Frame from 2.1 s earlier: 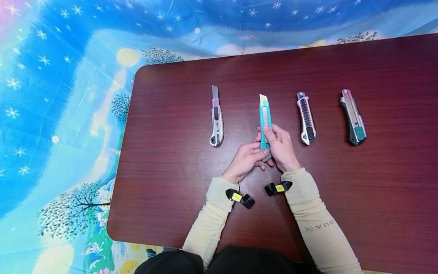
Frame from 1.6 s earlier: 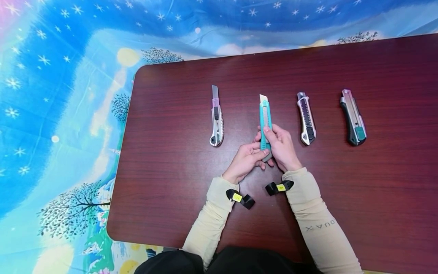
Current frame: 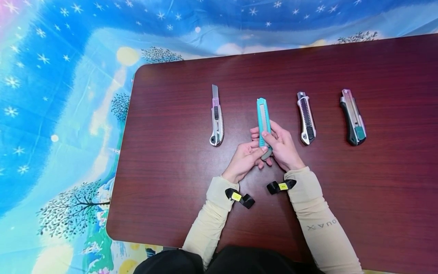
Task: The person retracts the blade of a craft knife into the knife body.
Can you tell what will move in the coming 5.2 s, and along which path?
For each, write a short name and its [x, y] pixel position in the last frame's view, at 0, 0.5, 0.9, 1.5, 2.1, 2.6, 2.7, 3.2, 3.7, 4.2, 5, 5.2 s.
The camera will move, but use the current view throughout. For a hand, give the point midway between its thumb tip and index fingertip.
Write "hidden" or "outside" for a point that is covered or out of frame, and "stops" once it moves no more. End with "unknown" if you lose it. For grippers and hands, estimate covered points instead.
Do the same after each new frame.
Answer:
teal plastic craft knife: [264, 128] [266, 124] [264, 122] [264, 123] [263, 123] [262, 123] [261, 123] [261, 122] [263, 122] [263, 117] [260, 122] [259, 123]
left hand: [272, 147] [271, 141] [269, 140] [269, 141] [267, 140] [267, 140] [267, 140] [266, 140] [266, 138] [266, 138] [263, 136] [262, 136]

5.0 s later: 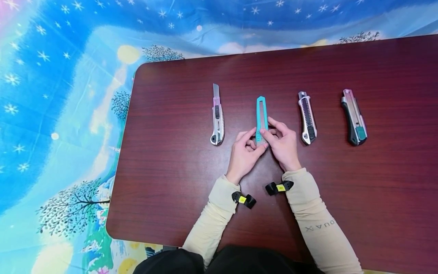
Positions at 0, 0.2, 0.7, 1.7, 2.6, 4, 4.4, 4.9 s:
left hand: [264, 135] [263, 136] [263, 136] [263, 136] [263, 136] [223, 129] [223, 128] [224, 124]
right hand: [267, 123] [266, 124] [267, 126] [269, 125] [275, 121] [229, 125] [228, 126] [231, 124]

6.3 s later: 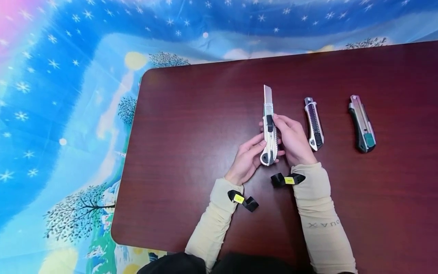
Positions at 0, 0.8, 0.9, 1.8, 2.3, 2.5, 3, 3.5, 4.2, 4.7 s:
left hand: [272, 136] [274, 143] [274, 143] [274, 140] [274, 143] [274, 142] [274, 142] [272, 141] [272, 140] [278, 144]

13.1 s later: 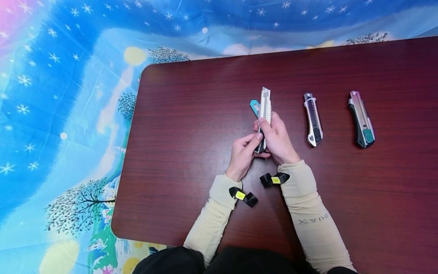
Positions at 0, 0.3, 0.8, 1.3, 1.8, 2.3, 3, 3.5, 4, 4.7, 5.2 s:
silver craft knife with black slider: [264, 122] [264, 122] [265, 120] [263, 120] [262, 120] [261, 120] [259, 121] [258, 121] [257, 120] stops
left hand: [266, 135] [267, 135] [269, 135] [266, 132] [264, 132] [261, 133] [261, 133] [261, 133] [260, 133] stops
right hand: [261, 119] [261, 118] [263, 117] [260, 119] [258, 118] [256, 118] [255, 119] [254, 120] [253, 121] stops

